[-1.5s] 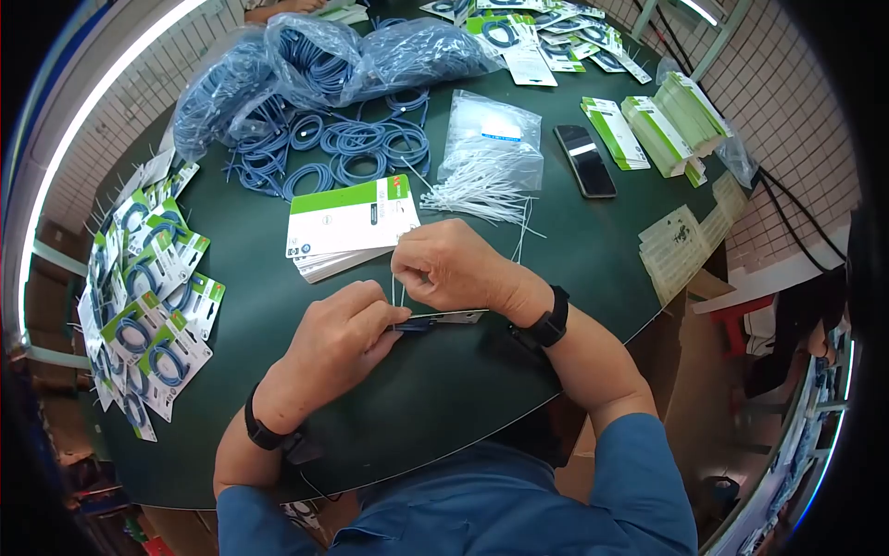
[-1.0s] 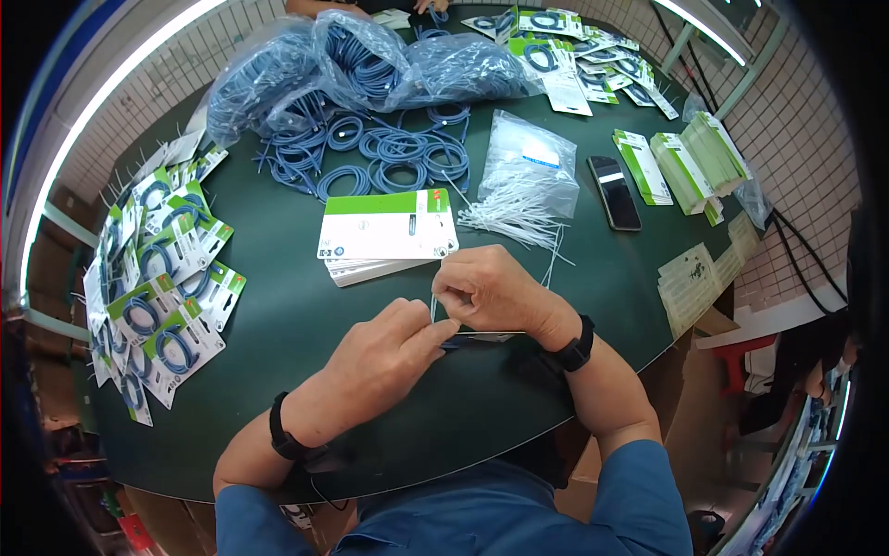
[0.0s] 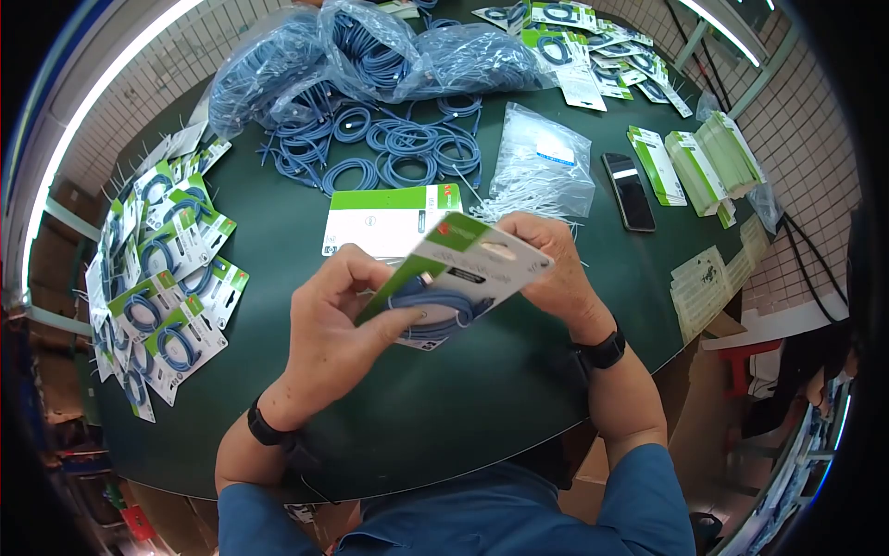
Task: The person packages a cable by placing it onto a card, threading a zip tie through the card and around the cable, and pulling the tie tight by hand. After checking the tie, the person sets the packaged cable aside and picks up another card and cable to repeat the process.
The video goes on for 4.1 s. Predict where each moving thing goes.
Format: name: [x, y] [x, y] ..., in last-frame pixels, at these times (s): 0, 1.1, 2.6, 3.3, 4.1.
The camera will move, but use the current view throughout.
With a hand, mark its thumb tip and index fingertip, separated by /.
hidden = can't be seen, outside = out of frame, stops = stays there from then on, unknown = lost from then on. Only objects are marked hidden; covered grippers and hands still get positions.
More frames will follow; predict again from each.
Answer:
green and white card with coiled blue cable: [447, 281] [439, 259] [469, 236] [438, 295] [427, 284]
left hand: [422, 315]/[406, 283] [429, 275]/[406, 217] [427, 255]/[415, 215] [431, 320]/[423, 252] [422, 280]/[418, 225]
right hand: [488, 263]/[482, 255] [451, 282]/[436, 268] [491, 240]/[471, 228] [468, 319]/[470, 261] [456, 311]/[457, 265]

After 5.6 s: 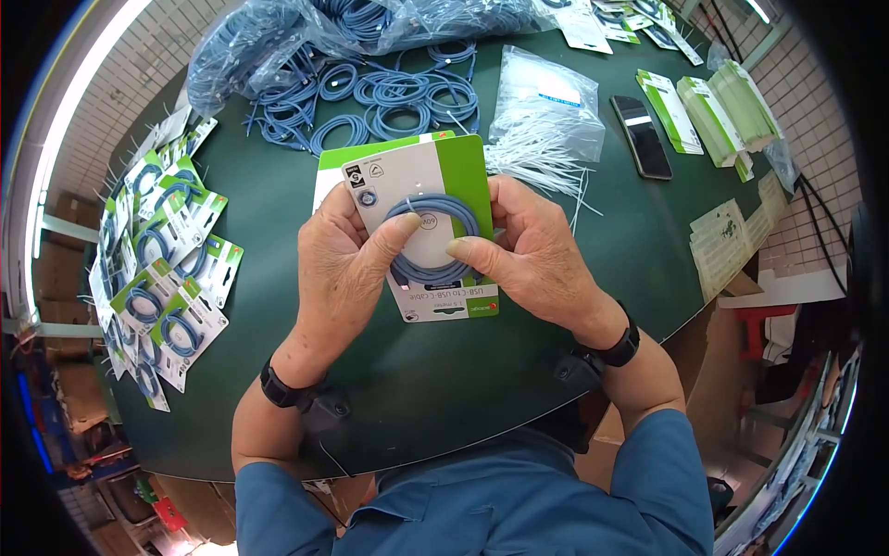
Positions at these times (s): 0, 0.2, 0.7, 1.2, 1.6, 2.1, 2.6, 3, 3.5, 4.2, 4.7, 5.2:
green and white card with coiled blue cable: [428, 232] [425, 236] [425, 241] [420, 237] [444, 272] [462, 310] [477, 323] [456, 308] [462, 313] [466, 303] [356, 264] [327, 191]
white zip tie: hidden hidden hidden hidden hidden hidden hidden hidden hidden [464, 117] [485, 105] [446, 166]
left hand: [411, 215]/[401, 185] [412, 217]/[403, 190] [407, 229]/[410, 204] [409, 243]/[418, 217] [441, 305]/[453, 267] [454, 326]/[474, 297] [475, 364]/[496, 334] [451, 352]/[461, 311] [459, 354]/[471, 319] [466, 351]/[483, 313] [385, 315]/[350, 282] [353, 221]/[319, 210]
right hand: [453, 249]/[453, 208] [450, 252]/[452, 210] [448, 259]/[446, 215] [525, 164]/[526, 151] [569, 167]/[573, 165] [564, 197]/[577, 194] [586, 189]/[591, 188] [593, 193]/[598, 195] [521, 187]/[529, 169] [473, 139]/[475, 127] [477, 116]/[476, 121] [450, 171]/[445, 172]

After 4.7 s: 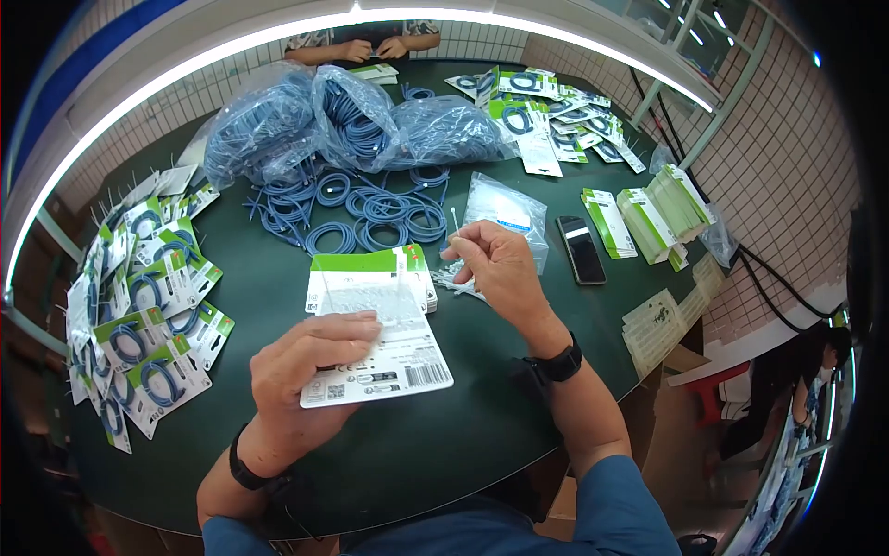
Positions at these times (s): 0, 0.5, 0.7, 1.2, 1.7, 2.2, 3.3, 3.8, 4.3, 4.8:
green and white card with coiled blue cable: [372, 345] [340, 290] [339, 292] [342, 297] [344, 299] [347, 301] [416, 382] [377, 355] [382, 356] [386, 345]
white zip tie: [457, 236] [426, 282] [423, 286] [449, 328] [411, 355] [398, 358] [422, 342] [384, 355] [387, 343] [386, 342]
left hand: [388, 382]/[370, 355] [356, 316]/[336, 304] [356, 317]/[336, 305] [364, 331]/[339, 322] [369, 340]/[344, 330] [370, 342]/[348, 335] [408, 392]/[407, 382] [347, 309]/[365, 297] [360, 323]/[370, 301] [374, 335]/[372, 302]
right hand: [451, 245]/[449, 248] [430, 286]/[425, 286] [427, 289]/[421, 287] [429, 335]/[435, 324] [403, 364]/[405, 354] [394, 363]/[389, 354] [421, 359]/[408, 346] [404, 345]/[392, 329] [402, 341]/[389, 338] [402, 350]/[392, 348]

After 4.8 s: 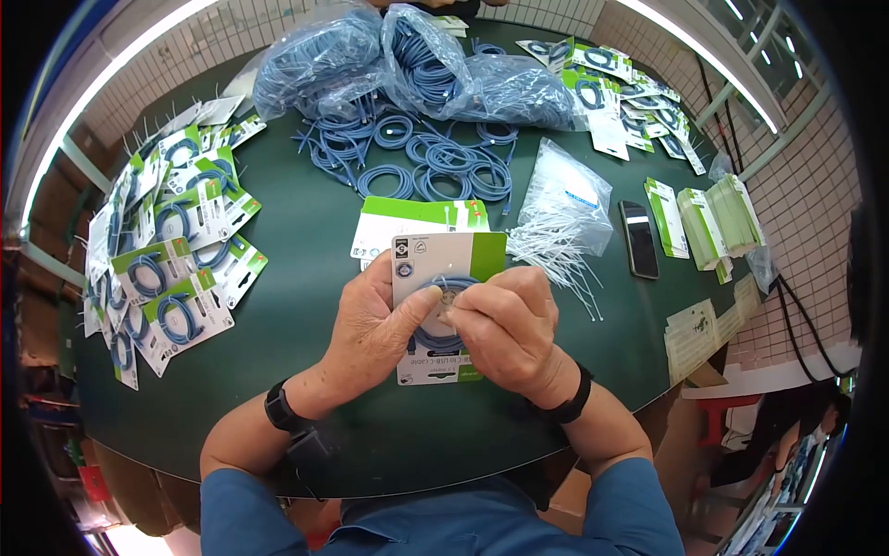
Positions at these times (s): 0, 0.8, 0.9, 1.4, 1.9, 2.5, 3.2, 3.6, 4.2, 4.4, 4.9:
green and white card with coiled blue cable: [444, 306] [437, 302] [437, 302] [444, 311] [449, 319] [446, 312] [448, 315] [452, 316] [447, 319] [447, 319] [455, 327]
white zip tie: [447, 303] [441, 333] [441, 333] [442, 339] [472, 282] [465, 296] [463, 306] [467, 315] [455, 299] [455, 298] [466, 312]
left hand: [434, 293]/[436, 255] [425, 287]/[429, 250] [425, 286]/[429, 251] [434, 296]/[439, 261] [444, 304]/[448, 274] [440, 299]/[445, 270] [443, 304]/[446, 273] [445, 306]/[448, 278] [446, 309]/[446, 277] [445, 310]/[446, 277] [453, 319]/[457, 282]
right hand: [462, 314]/[455, 311] [441, 355]/[449, 361] [440, 357]/[449, 362] [440, 336]/[447, 335] [471, 283]/[473, 274] [476, 324]/[456, 311] [475, 321]/[462, 308] [470, 302]/[467, 298] [469, 300]/[459, 293] [470, 300]/[457, 291] [508, 269]/[502, 254]

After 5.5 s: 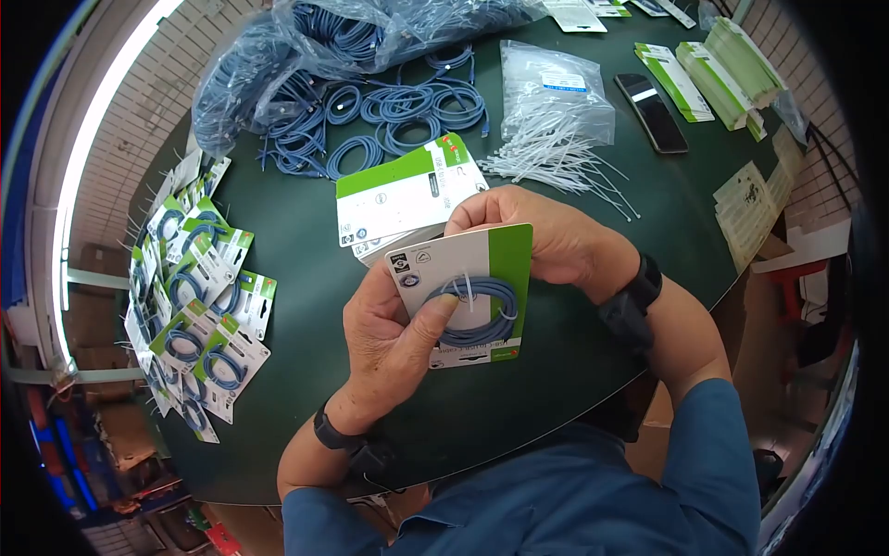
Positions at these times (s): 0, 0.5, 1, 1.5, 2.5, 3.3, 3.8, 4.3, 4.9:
green and white card with coiled blue cable: [465, 296] [471, 302] [460, 311] [442, 316] [434, 237] [439, 249] [440, 250] [436, 254] [451, 226]
white zip tie: [469, 291] [477, 295] [465, 296] [446, 243] [421, 194] [415, 209] [412, 209] [409, 214] [433, 169]
left hand: [450, 302]/[436, 247] [456, 302]/[442, 255] [465, 312]/[440, 255] [449, 298]/[429, 274] [434, 290]/[411, 248] [449, 289]/[450, 264] [450, 295]/[449, 267] [445, 294]/[443, 269] [414, 259]/[390, 220]
right hand: [453, 238]/[451, 248] [458, 249]/[463, 235] [456, 239]/[483, 230] [448, 220]/[454, 214] [453, 199]/[446, 196] [451, 210]/[444, 210] [449, 205]/[441, 207] [444, 215]/[443, 213] [478, 167]/[462, 173]

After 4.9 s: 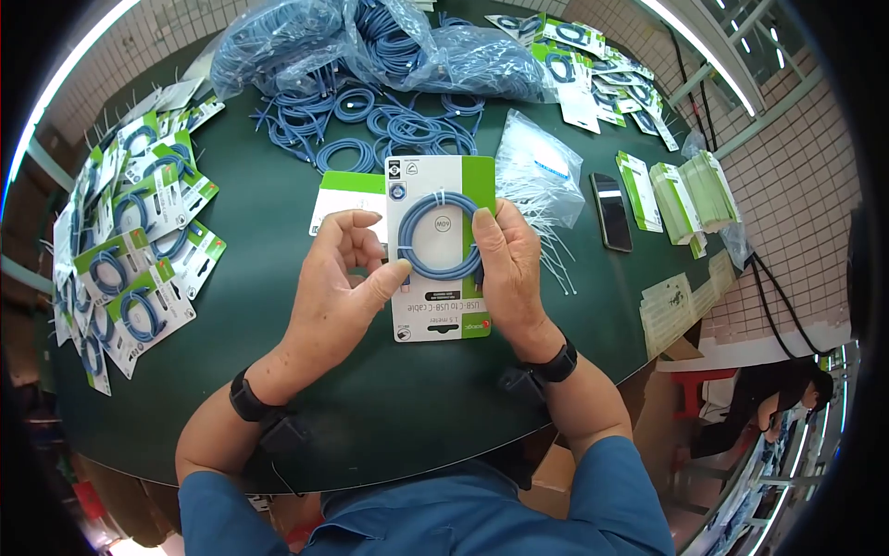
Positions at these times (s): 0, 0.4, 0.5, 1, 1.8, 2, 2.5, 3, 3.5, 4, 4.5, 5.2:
green and white card with coiled blue cable: [440, 250] [431, 271] [426, 289] [417, 314] [412, 302] [413, 299] [409, 311] [409, 311] [407, 310] [405, 309] [409, 297] [403, 296]
white zip tie: [443, 197] [428, 214] [422, 229] [417, 253] [411, 282] [410, 288] [411, 296] [412, 297] [411, 294] [409, 291] [426, 271] [424, 266]
left hand: [400, 267]/[385, 226] [402, 285]/[411, 265] [397, 300]/[405, 278] [369, 326]/[381, 310] [382, 340]/[368, 282] [380, 335]/[356, 286] [358, 329]/[355, 313] [352, 329]/[356, 312] [352, 328]/[348, 312] [352, 327]/[345, 311] [357, 330]/[347, 299] [363, 331]/[346, 292]
right hand: [483, 210]/[461, 210] [474, 229]/[444, 218] [469, 244]/[435, 228] [442, 291]/[432, 268] [437, 293]/[451, 282] [430, 304]/[437, 272] [415, 337]/[428, 282] [415, 339]/[425, 280] [414, 338]/[423, 279] [414, 333]/[419, 278] [428, 320]/[425, 266] [432, 310]/[426, 260]

